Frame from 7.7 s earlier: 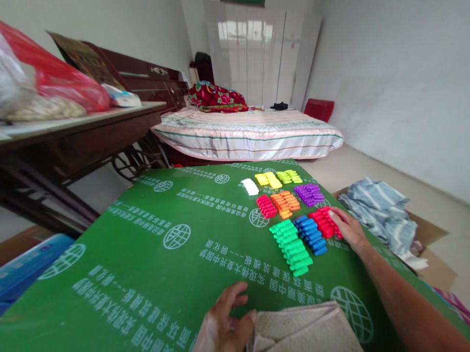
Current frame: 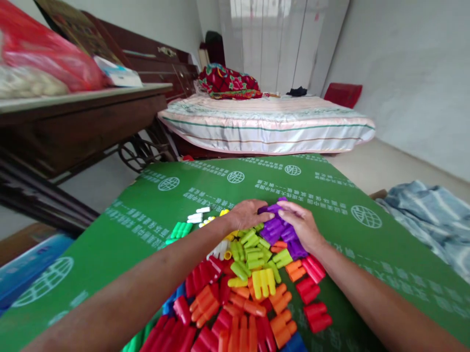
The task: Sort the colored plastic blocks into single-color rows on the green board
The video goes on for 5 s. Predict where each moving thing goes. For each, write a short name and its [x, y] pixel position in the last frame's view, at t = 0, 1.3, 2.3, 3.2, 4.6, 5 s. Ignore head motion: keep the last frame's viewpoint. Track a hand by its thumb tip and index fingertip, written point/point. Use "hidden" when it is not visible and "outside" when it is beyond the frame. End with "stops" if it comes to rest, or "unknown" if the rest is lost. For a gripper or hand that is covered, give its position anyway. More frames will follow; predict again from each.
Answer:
bunch of purple blocks: [282, 229] [252, 272] [172, 315] [185, 284] hidden outside
pile of mixed colored blocks: [235, 284] [234, 334] outside [220, 323] [228, 332] [214, 332]
left hand: [273, 215]/[267, 212] outside/[168, 317] outside/[224, 333] [212, 303]/[207, 284] [230, 319]/[224, 282] [234, 351]/[225, 312]
right hand: [278, 213]/[276, 205] [271, 311]/[257, 247] [166, 315]/[169, 282] [208, 262]/[206, 261] [256, 287]/[239, 257] [235, 254]/[221, 239]

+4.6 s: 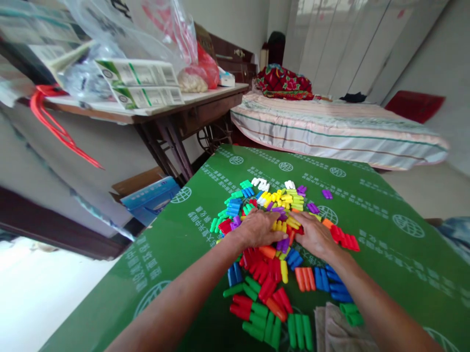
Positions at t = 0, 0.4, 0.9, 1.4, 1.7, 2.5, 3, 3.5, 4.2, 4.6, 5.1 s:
pile of mixed colored blocks: [278, 249] [269, 247] [270, 244] [272, 243] [265, 235] [267, 226] [267, 230] [266, 230] [265, 230] [265, 228] [262, 228]
small white block: hidden hidden [265, 173] [265, 173] [265, 173] [265, 173] [265, 173] [268, 191] [271, 219] [266, 227] hidden
left hand: [285, 237]/[279, 221] [287, 251]/[280, 235] [280, 306]/[285, 259] [280, 326]/[285, 283] [292, 279]/[289, 254] [278, 249]/[277, 234] [267, 165]/[264, 159] [271, 172]/[268, 168] [268, 224]/[264, 218] [261, 235]/[258, 226] [232, 246]/[237, 234]
right hand: [297, 235]/[287, 214] [283, 212]/[274, 200] [294, 209]/[291, 198] [306, 223]/[305, 221] [278, 214]/[275, 207] [304, 306]/[291, 277] [324, 264]/[323, 238] unknown

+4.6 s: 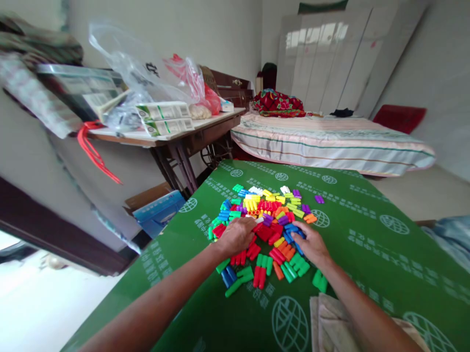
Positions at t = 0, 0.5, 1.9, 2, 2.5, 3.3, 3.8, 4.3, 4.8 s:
red plastic block: hidden hidden hidden hidden [330, 242] [328, 255] stops
left hand: [260, 236]/[258, 229] [234, 246]/[238, 236] [235, 276]/[233, 253] [235, 275]/[233, 253] [235, 271]/[232, 252] [231, 268]/[229, 253] [225, 263]/[222, 250] stops
right hand: [293, 233]/[290, 224] [303, 244]/[300, 234] [271, 241]/[267, 243] [276, 241]/[273, 242] [330, 248]/[328, 239] [333, 267]/[331, 258] [332, 266]/[330, 258] [332, 267]/[333, 254] [326, 263]/[328, 253]

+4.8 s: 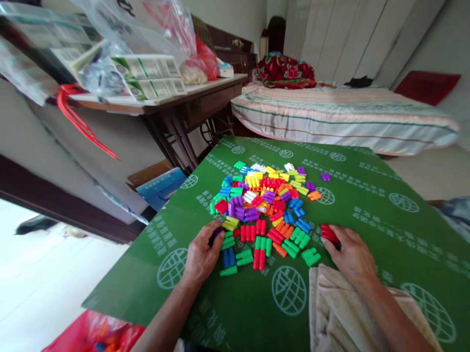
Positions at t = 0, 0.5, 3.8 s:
red plastic block: [328, 231] [328, 233] [416, 223]
red plastic block: [329, 237] [329, 238] [418, 230]
right hand: [325, 238]/[328, 228] [327, 240]/[327, 229] [413, 229]/[425, 216]

